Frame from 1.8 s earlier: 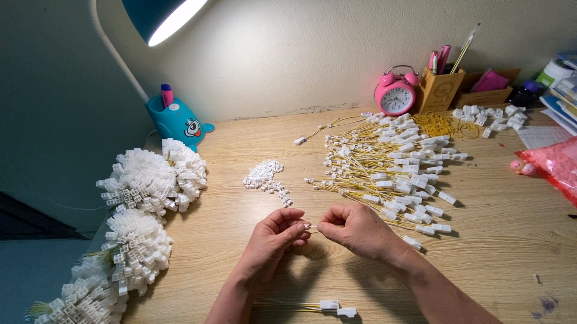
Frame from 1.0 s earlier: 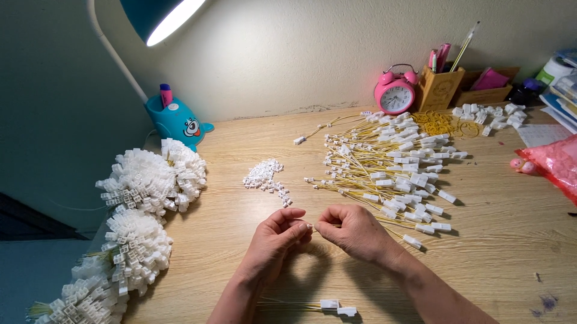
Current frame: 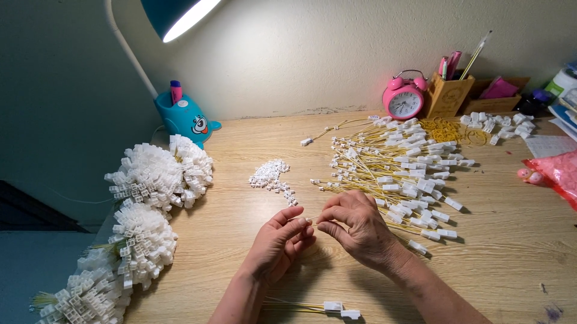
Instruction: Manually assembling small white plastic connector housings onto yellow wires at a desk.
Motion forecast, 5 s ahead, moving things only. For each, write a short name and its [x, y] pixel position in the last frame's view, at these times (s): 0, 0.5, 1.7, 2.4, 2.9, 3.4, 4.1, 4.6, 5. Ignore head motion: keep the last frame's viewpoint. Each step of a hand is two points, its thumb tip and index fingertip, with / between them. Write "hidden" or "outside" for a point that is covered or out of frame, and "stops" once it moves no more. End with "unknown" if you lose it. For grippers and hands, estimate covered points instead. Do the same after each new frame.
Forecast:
right hand: [317, 225]/[320, 225] [320, 224]/[320, 225] [322, 223]/[326, 228] [321, 223]/[327, 228] [322, 224]/[328, 226] [322, 224]/[328, 228] stops

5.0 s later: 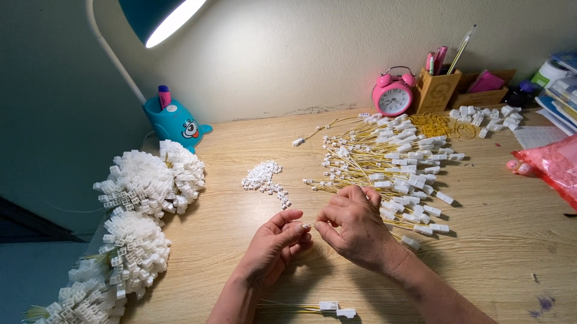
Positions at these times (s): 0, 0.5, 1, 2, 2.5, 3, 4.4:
yellow wire pair with white plug: [396, 236] [399, 234] [400, 233] [323, 235] [289, 288] stops
yellow wire pair with white plug: [308, 306] [308, 306] [308, 306] [308, 306] [307, 304] [314, 304] [299, 224]
small white connector housing: [306, 226] [308, 228] [308, 227] [318, 211] [310, 232] stops
left hand: [301, 228]/[299, 215] [304, 229]/[302, 217] [303, 228]/[299, 215] [302, 222]/[300, 209] [302, 221]/[302, 210] [300, 224]/[301, 213] [310, 224]/[314, 228]
right hand: [316, 223]/[322, 231] [316, 224]/[322, 232] [315, 224]/[320, 231] [341, 210]/[344, 198] [323, 306]/[330, 302] [327, 308]/[333, 300] [338, 231]/[340, 226]

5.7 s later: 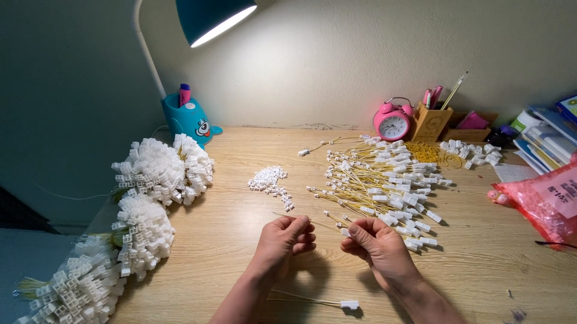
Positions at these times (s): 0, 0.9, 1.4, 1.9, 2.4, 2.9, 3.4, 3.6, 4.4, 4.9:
yellow wire pair with white plug: [317, 224] [306, 221] [310, 220] [312, 224] [313, 223] [313, 227] stops
small white connector housing: hidden hidden hidden [288, 209] [296, 213] [299, 217] [303, 221] stops
left hand: [307, 217]/[309, 225] [302, 215]/[304, 222] [299, 221]/[300, 216] [288, 212]/[285, 208] [296, 215]/[297, 219] [300, 221]/[298, 215] [302, 224]/[300, 219] [302, 224]/[298, 215] [300, 221]/[302, 223] [300, 222]/[301, 224]
right hand: [352, 229]/[353, 225] [304, 217]/[306, 227] [313, 218]/[317, 229] [319, 223]/[321, 227] [317, 220]/[322, 230] [315, 223]/[319, 232] [318, 221]/[324, 234] [320, 222]/[325, 234] [321, 222]/[327, 235] [321, 223]/[329, 237]

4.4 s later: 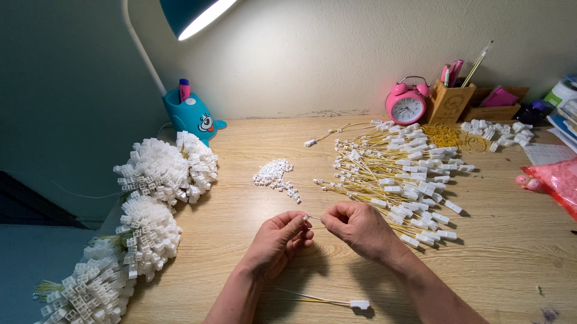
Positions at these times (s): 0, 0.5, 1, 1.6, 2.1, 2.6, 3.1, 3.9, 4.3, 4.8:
right hand: [324, 219]/[331, 232] [324, 220]/[334, 235] [324, 221]/[334, 236] [324, 226]/[338, 239] [319, 233]/[326, 239] [321, 225]/[322, 232] [319, 228]/[322, 234] [316, 224]/[319, 231] [314, 235]/[312, 229] [314, 225]/[318, 226]

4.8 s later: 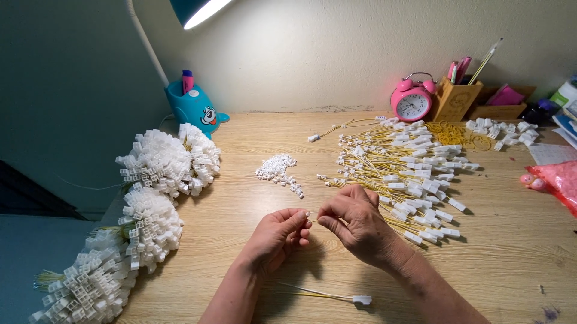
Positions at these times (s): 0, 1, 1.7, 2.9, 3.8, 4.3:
small white connector housing: [307, 213] [310, 216] [310, 218] [311, 219] [309, 221] [311, 225]

